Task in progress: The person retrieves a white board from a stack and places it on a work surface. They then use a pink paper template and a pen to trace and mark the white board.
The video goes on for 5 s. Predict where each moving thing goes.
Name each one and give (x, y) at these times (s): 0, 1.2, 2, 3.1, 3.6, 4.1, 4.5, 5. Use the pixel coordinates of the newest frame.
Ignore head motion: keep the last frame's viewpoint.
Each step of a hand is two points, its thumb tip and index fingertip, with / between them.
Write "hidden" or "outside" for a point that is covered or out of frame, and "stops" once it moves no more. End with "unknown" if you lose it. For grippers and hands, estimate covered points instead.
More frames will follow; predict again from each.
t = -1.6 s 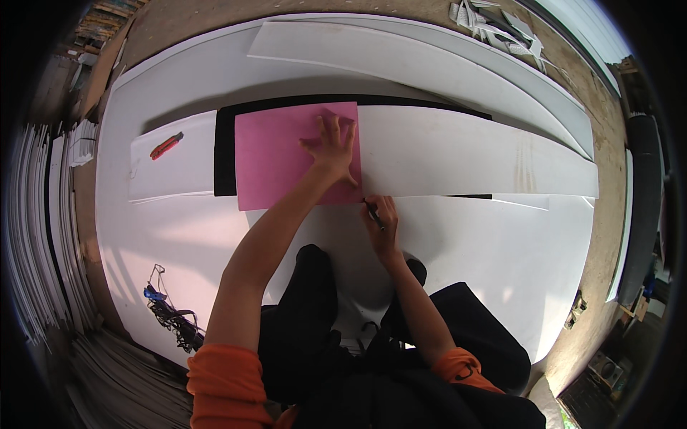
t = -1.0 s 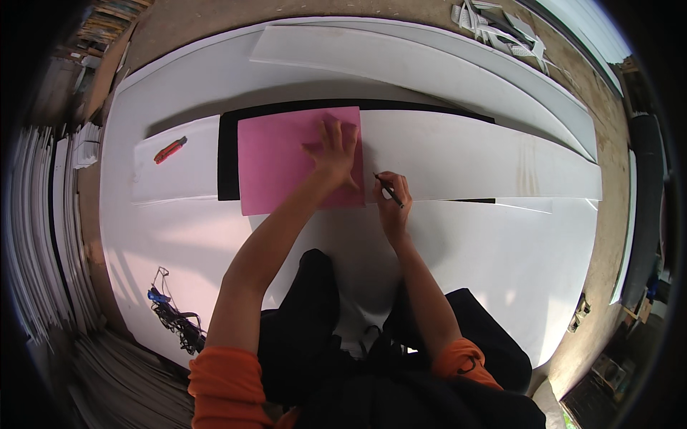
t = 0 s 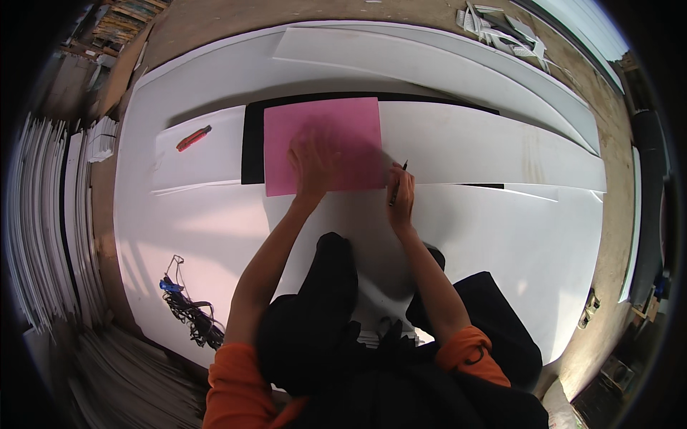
pink square template: (323, 145) (494, 108) (443, 135) (400, 133) (400, 131) (402, 137) (414, 136) (404, 138)
black pen: (398, 183) (563, 137) (506, 173) (466, 154) (467, 152) (464, 149) (541, 133) (481, 133)
long stained white board: (496, 147) (496, 147) (493, 148) (476, 144) stops
left hand: (335, 158)/(308, 130) (328, 142)/(310, 104) (366, 196)/(370, 146) (362, 173)/(349, 142) unknown
right hand: (389, 176)/(392, 168) (550, 132)/(561, 133) (495, 169)/(502, 168) (445, 156)/(464, 143) (446, 156)/(465, 141) (450, 153)/(465, 139) (533, 121)/(528, 117) (476, 126)/(479, 122)

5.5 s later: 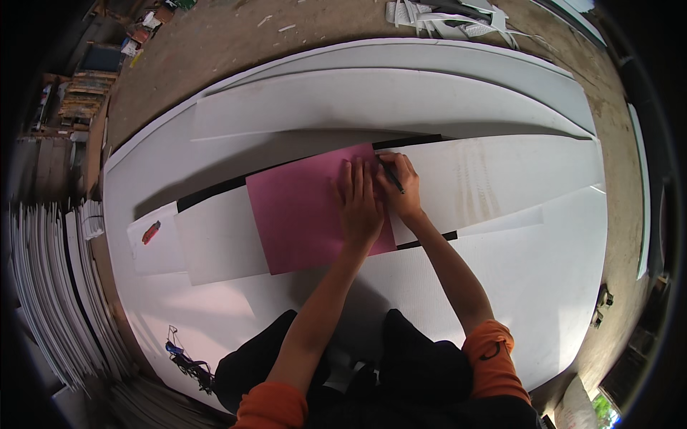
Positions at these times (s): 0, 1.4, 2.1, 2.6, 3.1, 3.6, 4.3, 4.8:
pink square template: (320, 207) (320, 207) (320, 207) (322, 208) (321, 209) (323, 210) (316, 207) (397, 189)
black pen: (390, 175) (394, 196) (402, 230) (407, 252) (408, 261) (410, 271) (403, 206) (472, 195)
left hand: (375, 194)/(365, 166) (374, 192)/(364, 166) (371, 190)/(364, 165) (371, 189)/(364, 164) (370, 189)/(364, 163) (372, 190)/(366, 166) (288, 241)/(258, 232) (374, 243)/(342, 223)
right hand: (381, 168)/(386, 158) (387, 191)/(389, 181) (394, 225)/(398, 218) (399, 247)/(402, 240) (401, 258)/(404, 250) (404, 268)/(408, 260) (395, 207)/(399, 197) (457, 185)/(473, 189)

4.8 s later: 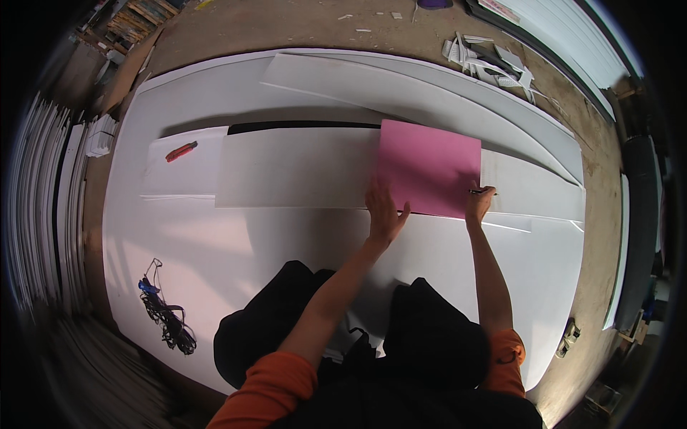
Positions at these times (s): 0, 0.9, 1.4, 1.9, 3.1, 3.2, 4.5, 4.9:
pink square template: (429, 169) (469, 189) (400, 166) (386, 166) (382, 165) (384, 165) (373, 163) (375, 161)
black pen: (481, 192) (517, 207) (459, 181) (443, 176) (441, 173) (440, 173) (441, 154) (429, 149)
long stained white board: (459, 178) (412, 179) (340, 168) (317, 166) (329, 166) stops
left hand: (406, 205)/(388, 179) (406, 155)/(393, 137) (313, 142)/(302, 128) (314, 181)/(304, 157) (327, 197)/(318, 166) (328, 196)/(319, 166) (415, 160)/(415, 137) (415, 161)/(414, 138)
right hand: (471, 182)/(482, 189) (509, 193)/(518, 206) (445, 168)/(457, 180) (434, 170)/(444, 173) (425, 168)/(436, 172) (425, 168)/(435, 171) (437, 148)/(438, 142) (424, 143)/(428, 140)

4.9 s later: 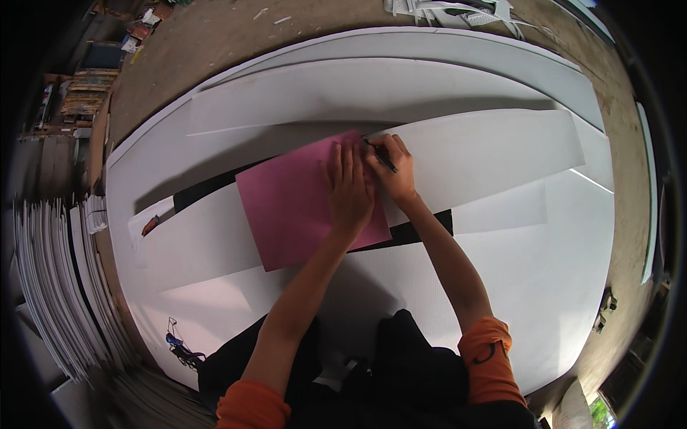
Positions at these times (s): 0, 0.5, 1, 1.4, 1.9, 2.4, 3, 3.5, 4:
pink square template: (311, 198) (311, 199) (314, 198) (313, 198) (313, 198) (312, 200) (314, 193) (428, 164) (454, 151)
black pen: (381, 157) (379, 159) (389, 185) (396, 213) (403, 241) (419, 250) (396, 201) (510, 184) (526, 169)
long stained white board: (267, 214) (267, 214) (267, 214) (267, 214) (267, 214) (267, 214) (267, 214) (267, 214) (299, 204)
left hand: (367, 178)/(356, 148) (365, 178)/(356, 149) (364, 174)/(354, 147) (363, 175)/(354, 147) (363, 174)/(354, 145) (365, 172)/(355, 146) (281, 228)/(256, 217) (388, 230)/(358, 192) (350, 159)/(336, 138)
right hand: (372, 151)/(376, 144) (367, 155)/(374, 149) (378, 182)/(384, 176) (386, 211)/(393, 206) (393, 237)/(399, 233) (407, 242)/(412, 236) (384, 198)/(389, 190) (498, 178)/(509, 178) (514, 162)/(525, 165)

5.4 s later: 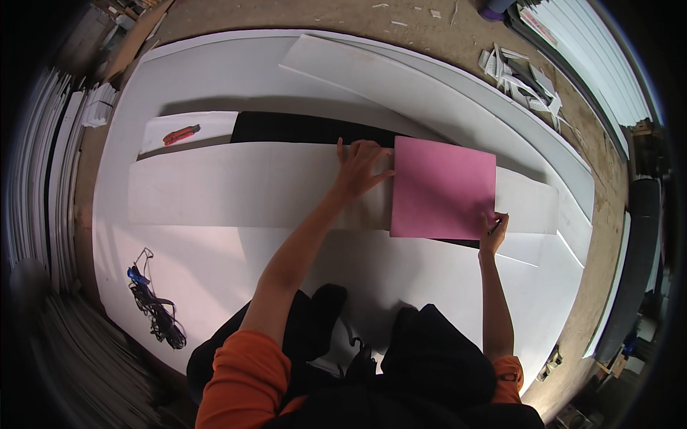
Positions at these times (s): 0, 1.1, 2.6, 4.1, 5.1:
pink square template: (444, 189) (443, 188) (436, 198) stops
black pen: (496, 224) (494, 220) (500, 250) (490, 200) (484, 240)
left hand: (393, 175)/(387, 156) (396, 178)/(389, 154) (465, 221)/(473, 202) (474, 218)/(477, 193) (469, 219)/(479, 195)
right hand: (483, 214)/(495, 217) (481, 210)/(493, 211) (497, 238)/(501, 245) (485, 195)/(489, 192) (481, 235)/(485, 234)

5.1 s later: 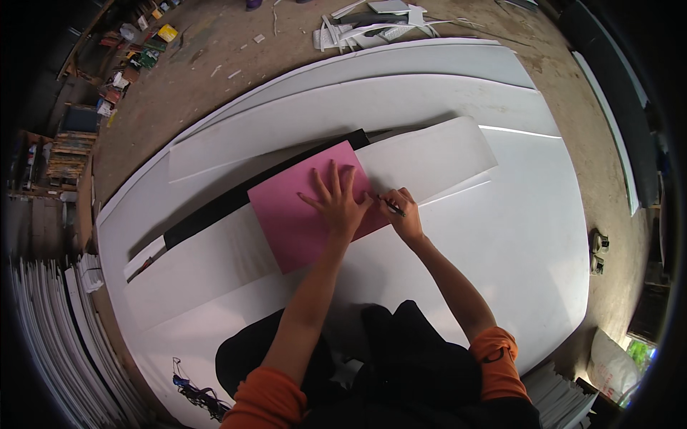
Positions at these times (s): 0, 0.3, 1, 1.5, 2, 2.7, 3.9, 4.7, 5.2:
pink square template: (318, 205) (316, 205) (316, 205) (317, 203) (366, 177) (425, 169) (317, 190) stops
black pen: (391, 205) (396, 216) (400, 228) (389, 211) (446, 168) (487, 205) (382, 181) (386, 181) (387, 179)
long stained white board: (225, 256) (225, 256) (225, 256) (225, 256) (225, 256) (237, 252) (163, 300) stops
left hand: (366, 196)/(352, 171) (365, 197)/(352, 170) (364, 197)/(352, 170) (300, 228)/(271, 226) (334, 225)/(307, 199) (297, 190)/(283, 183) (269, 227)/(248, 213) (279, 234)/(256, 216) (280, 233)/(256, 215)
right hand: (384, 202)/(386, 199) (389, 214)/(391, 210) (394, 231)/(397, 228) (382, 212)/(386, 201) (433, 170)/(437, 170) (478, 195)/(484, 203) (371, 179)/(381, 182) (371, 182)/(378, 179) (372, 182)/(377, 176)

